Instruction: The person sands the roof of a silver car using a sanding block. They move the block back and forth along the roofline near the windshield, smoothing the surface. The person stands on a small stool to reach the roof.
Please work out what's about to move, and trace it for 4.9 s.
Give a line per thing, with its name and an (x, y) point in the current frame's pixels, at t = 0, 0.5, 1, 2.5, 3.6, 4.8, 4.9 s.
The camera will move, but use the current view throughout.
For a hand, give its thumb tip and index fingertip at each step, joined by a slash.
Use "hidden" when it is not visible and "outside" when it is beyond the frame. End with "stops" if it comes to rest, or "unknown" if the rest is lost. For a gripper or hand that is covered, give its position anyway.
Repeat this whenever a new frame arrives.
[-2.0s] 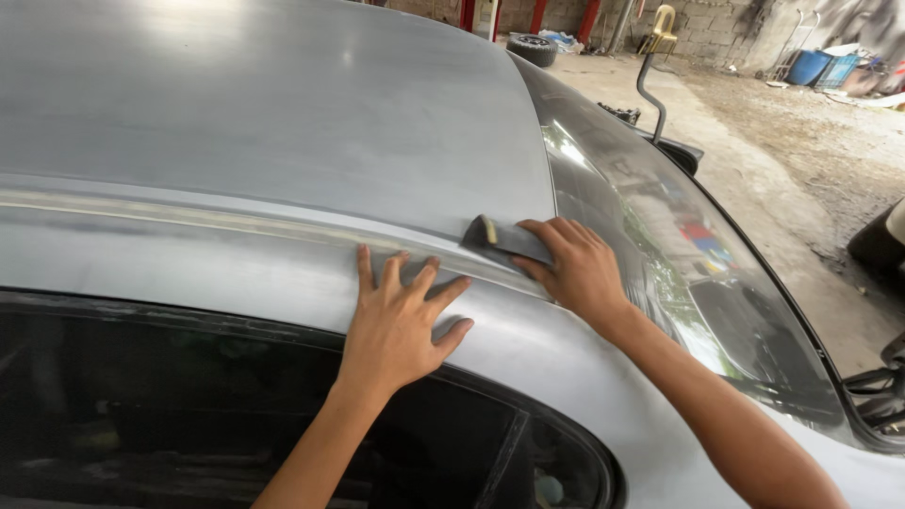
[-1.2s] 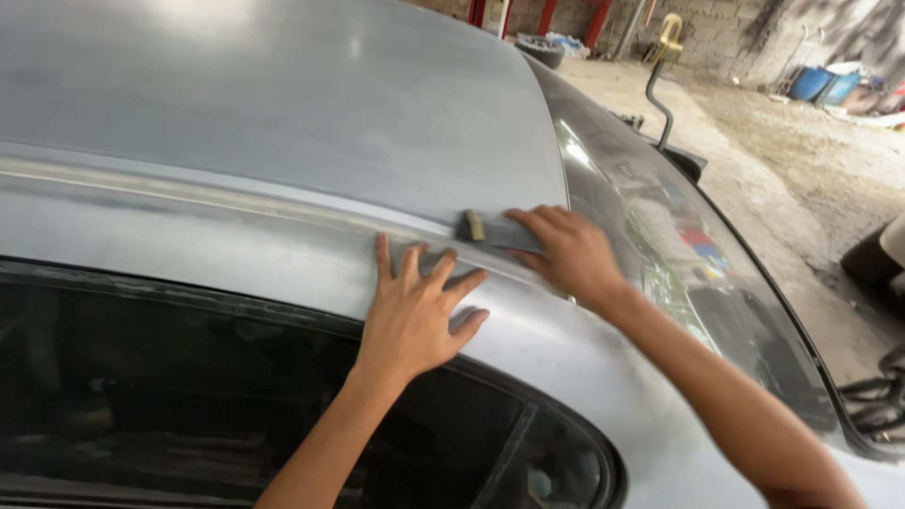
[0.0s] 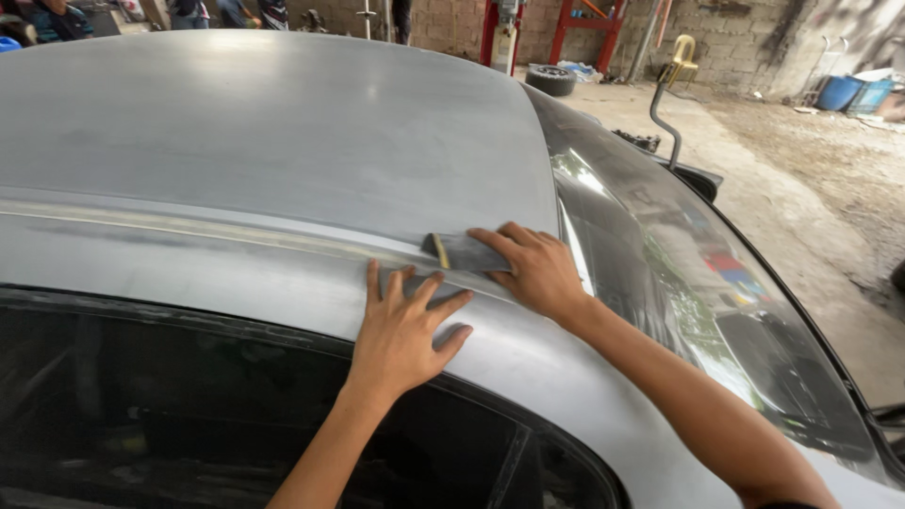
dark gray sanding block with yellow edge: (471, 252) (462, 253) (416, 240) (423, 234) (346, 221) (369, 227) (322, 220)
left hand: (470, 331)/(464, 297) (472, 334)/(466, 301) (474, 333)/(469, 301) (477, 331)/(475, 296) (369, 268)/(363, 266) (315, 282)/(308, 251) (320, 286)/(312, 253)
right hand: (486, 273)/(474, 229) (466, 271)/(449, 227) (441, 257)/(418, 216) (433, 256)/(405, 210) (363, 235)/(353, 199) (367, 245)/(376, 212) (341, 239)/(350, 205)

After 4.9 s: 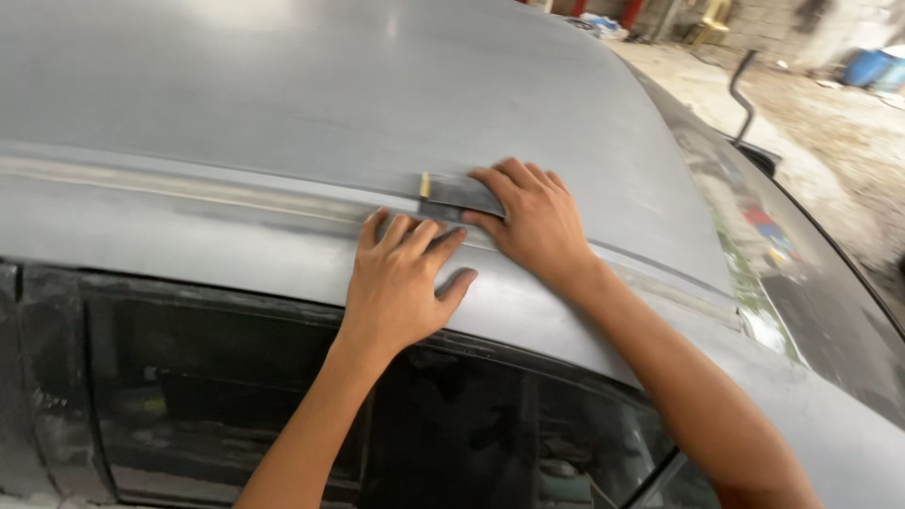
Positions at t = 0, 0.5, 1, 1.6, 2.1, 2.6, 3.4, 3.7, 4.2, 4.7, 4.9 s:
dark gray sanding block with yellow edge: (462, 198) (528, 208) (608, 221) (597, 230) (694, 264) (644, 260) (647, 251) (636, 249) (649, 253) (657, 252) (680, 250)
left hand: (470, 277)/(457, 237) (483, 286)/(477, 242) (476, 285)/(471, 243) (453, 284)/(451, 241) (425, 286)/(423, 246) (410, 285)/(411, 240) (423, 278)/(423, 236) (424, 277)/(424, 239) (526, 327)/(537, 322) outside outside
right hand: (483, 221)/(495, 182) (529, 229)/(540, 188) (582, 235)/(598, 197) (601, 251)/(618, 212) (663, 273)/(680, 238) (653, 276)/(670, 236) (656, 271)/(671, 236) (649, 271)/(664, 238) (634, 266)/(653, 231) (664, 271)/(679, 234) (672, 269)/(690, 233)

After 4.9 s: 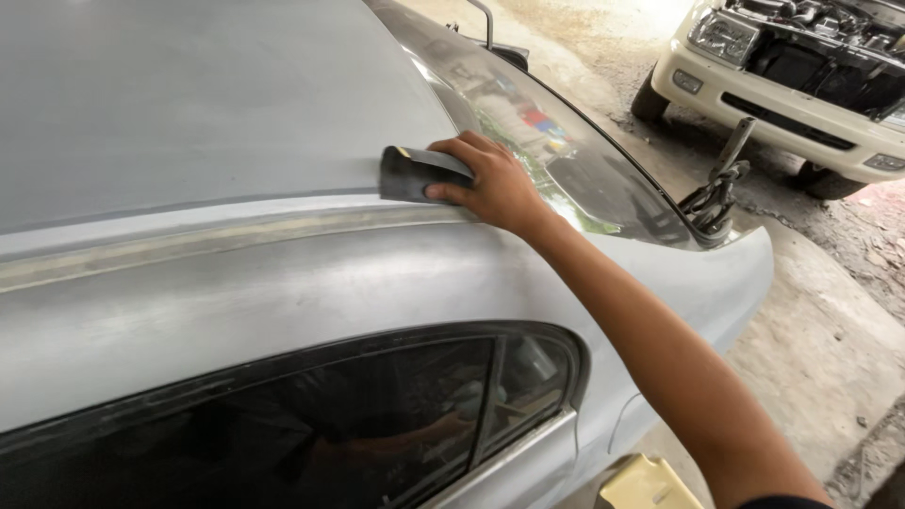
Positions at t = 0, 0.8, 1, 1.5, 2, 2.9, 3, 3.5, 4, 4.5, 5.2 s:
dark gray sanding block with yellow edge: (424, 174) (351, 158) (355, 153) (359, 152) (356, 157) (343, 186) (343, 182) (378, 192) (379, 231) (350, 272) (351, 280)
yellow plastic stool: (646, 486) outside outside outside outside outside stops
left hand: (541, 488)/(551, 492) (468, 492)/(476, 487) outside outside outside (231, 489)/(211, 467) (231, 392)/(170, 346) (262, 306)/(228, 239) (272, 327)/(252, 264) (228, 334)/(232, 307) (212, 347)/(229, 314)
right hand: (424, 196)/(427, 153) (369, 183)/(362, 135) (370, 175)/(364, 126) (365, 173)/(361, 127) (367, 175)/(359, 130) (359, 202)/(353, 161) (359, 205)/(354, 161) (379, 206)/(381, 164) (413, 241)/(371, 196) (386, 275)/(349, 226) (405, 280)/(360, 232)

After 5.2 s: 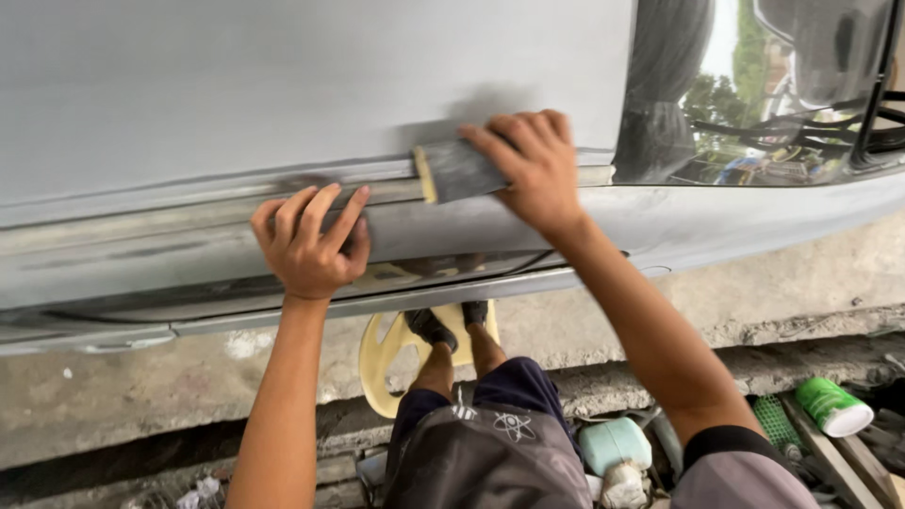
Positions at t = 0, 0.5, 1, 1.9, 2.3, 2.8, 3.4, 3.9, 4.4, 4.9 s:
dark gray sanding block with yellow edge: (462, 170) (458, 158) (354, 163) (367, 150) (366, 138) (432, 142) (390, 151) (525, 139) (540, 151) (528, 147)
left hand: (353, 213)/(364, 190) (352, 212)/(356, 184) (366, 215)/(361, 190) (353, 205)/(346, 179) (355, 201)/(353, 160) (354, 207)/(348, 180) (347, 209)/(345, 173) stops
right hand: (510, 172)/(482, 131) (476, 153)/(436, 116) (419, 170)/(366, 130) (409, 152)/(354, 135) (384, 158)/(356, 116) (432, 150)/(386, 116) (454, 149)/(393, 126) (538, 154)/(509, 110) (558, 152)/(537, 114) (570, 148)/(531, 117)

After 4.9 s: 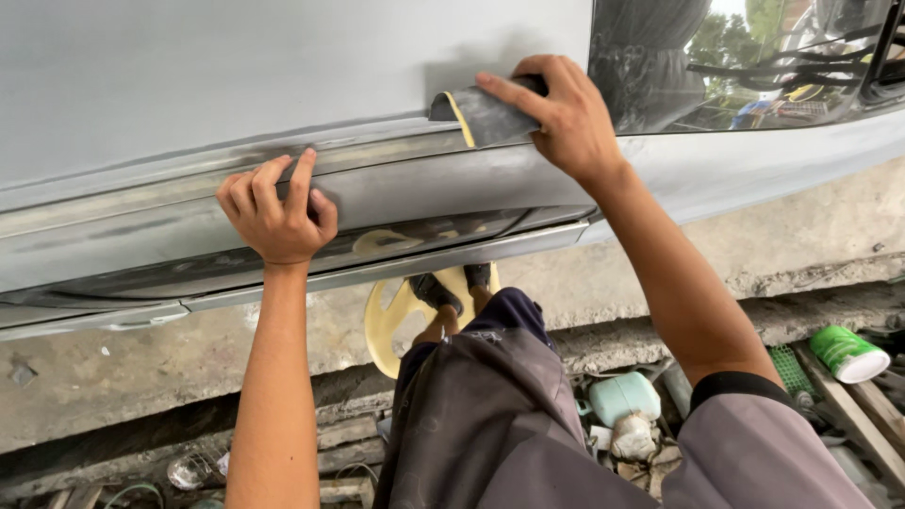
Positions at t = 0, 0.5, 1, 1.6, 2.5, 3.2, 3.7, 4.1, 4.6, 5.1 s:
dark gray sanding block with yellow edge: (492, 113) (520, 115) (481, 123) (512, 119) (550, 112) (535, 111) (446, 114) (372, 113) (341, 100) (256, 105)
left hand: (311, 187)/(309, 154) (309, 187)/(308, 156) (308, 187)/(305, 154) (306, 185)/(304, 152) (306, 185)/(305, 152) (307, 184)/(303, 151) (306, 183)/(302, 146) (308, 177)/(296, 142) (214, 186)/(201, 159) (210, 179)/(187, 161)
right hand: (538, 111)/(489, 82) (543, 113)/(489, 74) (546, 102)/(491, 92) (552, 104)/(513, 90) (570, 107)/(521, 78) (554, 114)/(504, 76) (493, 117)/(451, 74) (433, 129)/(390, 82) (369, 124)/(315, 72) (297, 125)/(226, 76)

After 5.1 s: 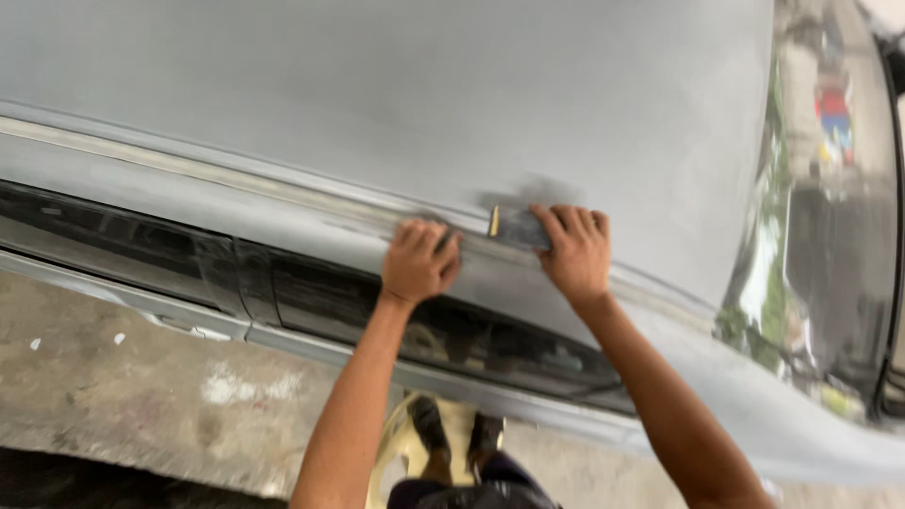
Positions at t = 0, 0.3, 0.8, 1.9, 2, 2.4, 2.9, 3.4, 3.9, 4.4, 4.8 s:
dark gray sanding block with yellow edge: (523, 226) (512, 220) (471, 211) (484, 215) (441, 204) (410, 193) (390, 193) (436, 205) (396, 192) (405, 198) (460, 215)
left hand: (456, 252)/(456, 235) (454, 248)/(457, 229) (446, 246)/(447, 226) (448, 247)/(449, 228) (451, 247)/(450, 231) (359, 211)/(359, 203) (366, 213)/(364, 201) (364, 212)/(367, 206) stops
right hand: (532, 249)/(528, 204) (502, 231)/(512, 198) (491, 238)/(483, 192) (491, 235)/(479, 188) (478, 232)/(464, 187) (454, 225)/(436, 179) (424, 220)/(401, 174) (436, 221)/(418, 173) (427, 214)/(400, 168) (455, 223)/(430, 177) (507, 235)/(478, 197)

